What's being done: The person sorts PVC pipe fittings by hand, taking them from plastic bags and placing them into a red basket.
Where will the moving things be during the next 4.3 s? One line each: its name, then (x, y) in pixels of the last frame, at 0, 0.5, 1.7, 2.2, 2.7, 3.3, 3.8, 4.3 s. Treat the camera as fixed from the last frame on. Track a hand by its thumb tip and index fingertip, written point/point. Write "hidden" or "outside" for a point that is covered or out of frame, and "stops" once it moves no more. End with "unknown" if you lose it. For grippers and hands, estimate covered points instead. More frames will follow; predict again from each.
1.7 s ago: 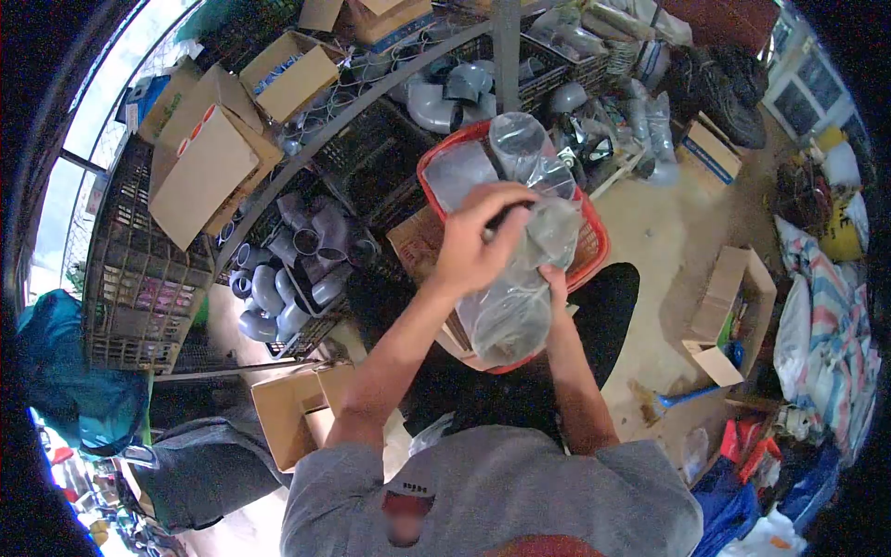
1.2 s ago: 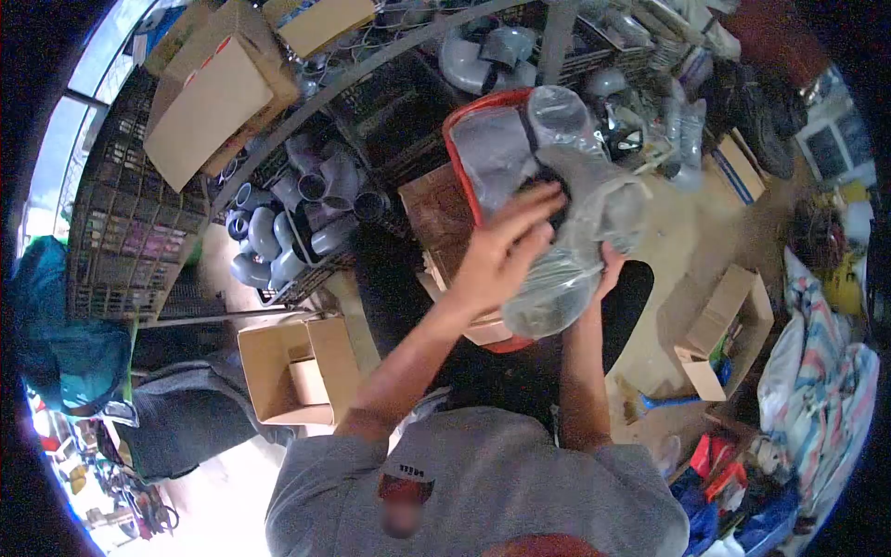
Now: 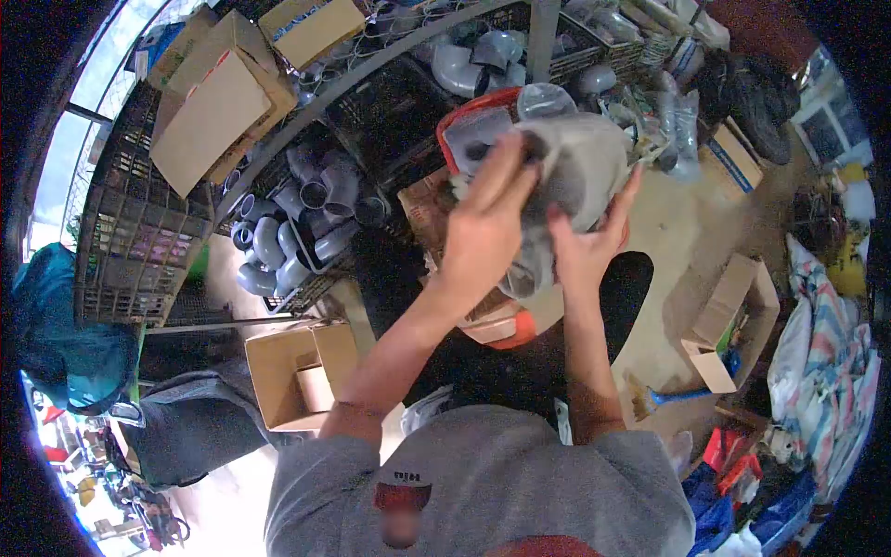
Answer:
dusty plastic bag of pipe fittings with label: (560, 195) (549, 197) (526, 167) (541, 191) (519, 214) (447, 169) (385, 110) hidden
black wiping cloth: (526, 160) (517, 202) (559, 201) (507, 181) (441, 176) (421, 252) (384, 198) hidden
left hand: (509, 200)/(528, 165) (515, 211)/(537, 183) (559, 254)/(584, 233) (525, 199)/(529, 179) (450, 158)/(458, 147) (406, 237)/(381, 205) (355, 132)/(376, 139) (430, 106)/(419, 108)
right hand: (548, 205)/(639, 163) (556, 206)/(632, 167) (539, 212)/(613, 163) (499, 250)/(578, 168) (509, 266)/(583, 184) (482, 149)/(478, 148) (565, 131)/(560, 117) (693, 296)/(696, 287)

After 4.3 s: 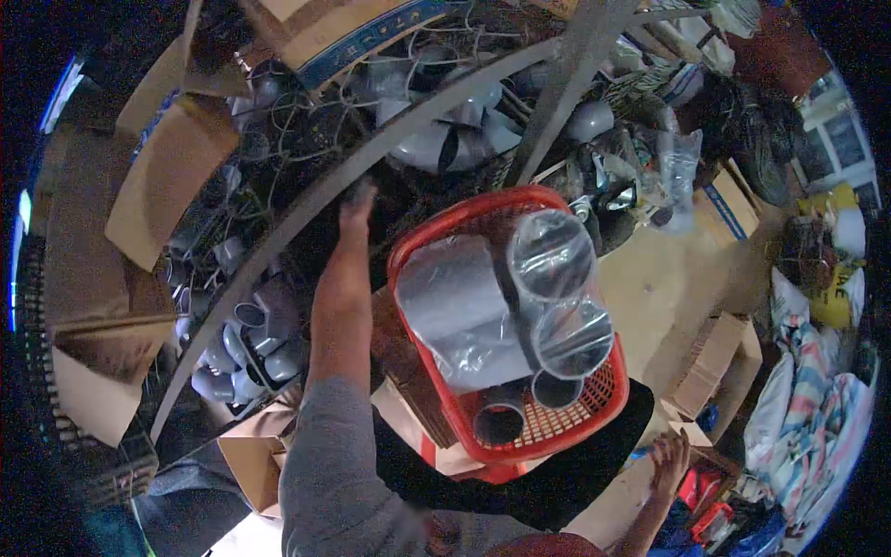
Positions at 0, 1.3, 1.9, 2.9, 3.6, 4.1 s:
black wiping cloth: hidden (484, 413) (384, 353) stops
clear bag of two wide grey couplings: (560, 292) (560, 292) (563, 298) (315, 386) (316, 206) hidden
left hand: (379, 180)/(365, 176) (477, 477)/(464, 462) (417, 445)/(409, 429) (375, 459)/(292, 398) (293, 194)/(290, 194) (357, 238)/(349, 231)
right hand: (680, 443)/(685, 425) (491, 461)/(496, 454) (585, 354)/(583, 337) (409, 445)/(405, 398) (509, 392)/(523, 362) (507, 379)/(509, 374)

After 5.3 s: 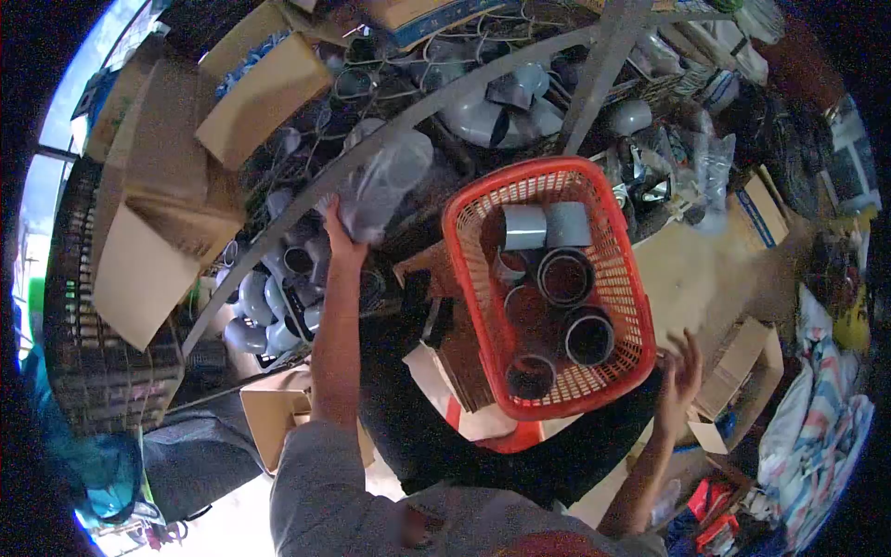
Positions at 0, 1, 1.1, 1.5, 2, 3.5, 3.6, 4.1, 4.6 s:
plastic-wrapped pair of grey couplings: (383, 181) (415, 178) hidden hidden hidden hidden hidden hidden hidden
large grey PVC coupling: (589, 338) (589, 338) (589, 338) (584, 334) (490, 345) hidden hidden hidden hidden
large grey PVC coupling: hidden hidden hidden hidden (593, 384) (588, 367) (539, 392) (361, 212) (418, 162)
left hand: (333, 200)/(345, 188) (400, 208)/(397, 202) (410, 211)/(407, 205) (485, 301)/(487, 280) (509, 384)/(471, 320) (479, 337)/(455, 282) (499, 388)/(471, 315) (354, 220)/(365, 222) (439, 170)/(407, 174)
right hand: (671, 355)/(689, 331) (645, 365)/(660, 352) (633, 359)/(658, 339) (574, 359)/(608, 308) (564, 412)/(629, 335) (578, 402)/(674, 326) (555, 442)/(660, 325) (539, 391)/(548, 352) (552, 379)/(555, 360)

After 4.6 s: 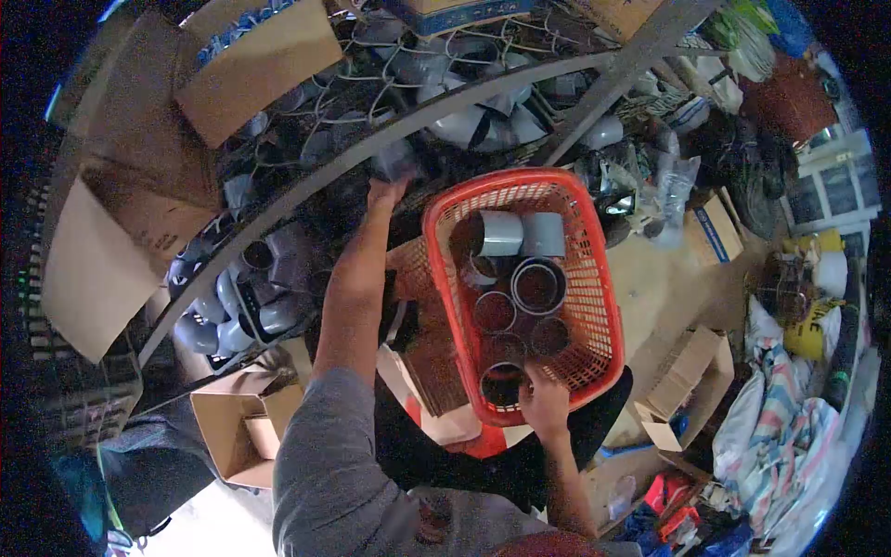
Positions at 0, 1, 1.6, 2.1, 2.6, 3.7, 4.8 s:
large grey PVC coupling: (394, 157) (397, 170) (418, 174) (418, 174) (418, 174) (418, 174) hidden
grey PVC coupling: (504, 384) (501, 383) (519, 361) (504, 361) (383, 169) hidden hidden
grey PVC coupling: (504, 351) (504, 351) (504, 351) (504, 351) (504, 351) (527, 361) (416, 144)
left hand: (413, 168)/(376, 169) (384, 164)/(376, 157) (404, 185)/(408, 174) (505, 392)/(522, 347) (401, 178)/(357, 145) (458, 361)/(444, 325) (434, 162)/(402, 123)
right hand: (527, 385)/(529, 366) (525, 386)/(527, 364) (535, 374)/(547, 356) (523, 378)/(538, 349) (524, 359)/(524, 334) (549, 356)/(552, 347) (532, 341)/(549, 310)

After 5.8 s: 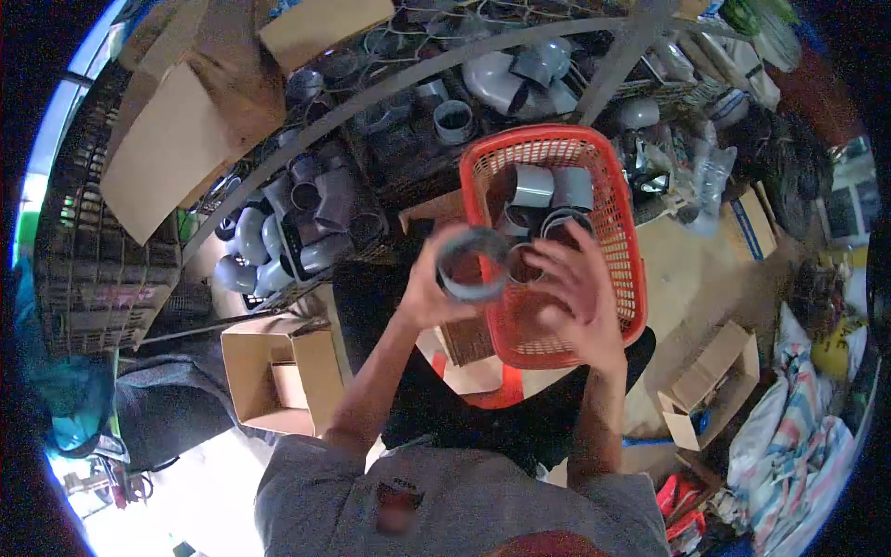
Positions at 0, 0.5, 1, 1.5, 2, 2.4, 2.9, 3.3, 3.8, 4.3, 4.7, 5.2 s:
grey PVC coupling: (472, 265) (413, 111) hidden hidden hidden hidden hidden hidden hidden hidden hidden hidden
large grey PVC coupling: (564, 227) (564, 227) (565, 235) (567, 240) (573, 253) (467, 196) (402, 129) (413, 135) hidden hidden hidden hidden
grey PVC coupling: hidden hidden hidden hidden hidden (569, 241) (567, 243) (573, 233) (412, 145) (401, 132) (397, 172) (365, 243)
grey PVC coupling: (523, 263) (523, 263) (523, 263) (523, 263) (523, 263) (523, 263) (523, 263) (523, 263) (523, 263) (527, 268) (540, 239) (397, 138)
left hand: (485, 307)/(466, 230) (400, 99)/(401, 110) (448, 185)/(453, 181) (474, 250)/(478, 241) (529, 286)/(533, 263) (437, 233)/(428, 225) (414, 147)/(413, 143) (438, 158)/(439, 147) (438, 169)/(386, 123) (420, 141)/(380, 123) (380, 174)/(360, 159) (330, 249)/(345, 229)
right hand: (535, 314)/(566, 230) (573, 314)/(589, 288) (567, 263)/(580, 224) (569, 271)/(578, 261) (571, 300)/(585, 286) (556, 270)/(558, 233) (570, 283)/(571, 275) (578, 276)/(569, 253) (525, 238)/(516, 201) (528, 280)/(541, 242) (524, 271)/(564, 221) (395, 158)/(405, 110)

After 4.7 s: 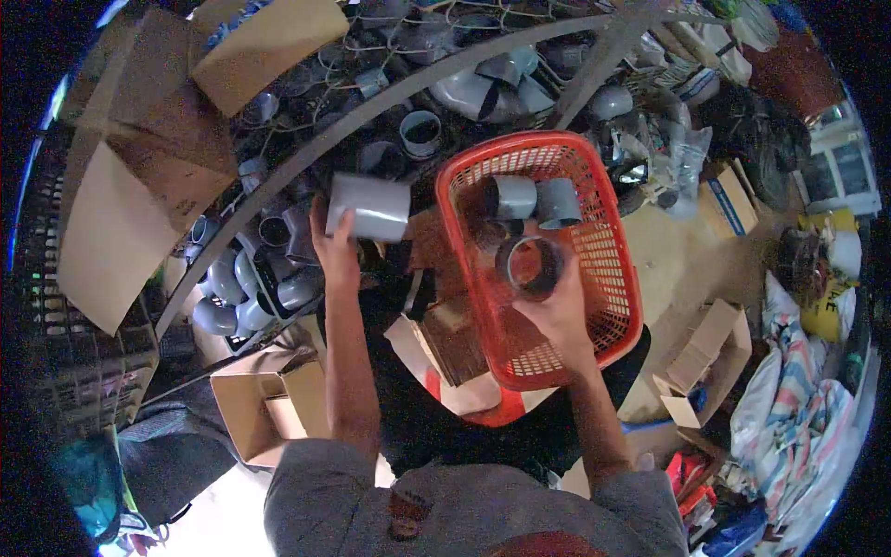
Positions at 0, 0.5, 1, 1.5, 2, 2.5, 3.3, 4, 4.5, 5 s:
grey PVC coupling: (369, 207) (336, 289) (342, 261) (306, 156) (373, 148) (381, 154) (350, 156) stops
grey PVC coupling: (530, 266) (363, 164) (368, 159) (367, 154) hidden hidden hidden hidden hidden hidden
small blue-grey PVC fitting: (557, 202) (557, 202) (557, 202) (557, 202) (557, 202) (557, 202) (575, 219) (359, 203) hidden hidden
small grey PVC fitting: (498, 233) (498, 233) (498, 233) (498, 233) (498, 233) (498, 233) (498, 233) (498, 233) (519, 242) (387, 255)
left hand: (350, 212)/(327, 193) (308, 296)/(321, 269) (331, 271)/(318, 248) (320, 154)/(289, 148) (390, 147)/(360, 143) (399, 173)/(361, 145) (422, 302)/(406, 279) (370, 193)/(336, 202) (398, 199)/(395, 193) (401, 261)/(357, 231)
right hand: (516, 298)/(553, 242) (363, 185)/(369, 130) (384, 182)/(375, 158) (461, 307)/(447, 285) (577, 361)/(570, 344) (556, 350)/(550, 327) (575, 225)/(588, 217) (510, 240)/(522, 218) (519, 262)/(525, 249) (524, 244)/(533, 214)

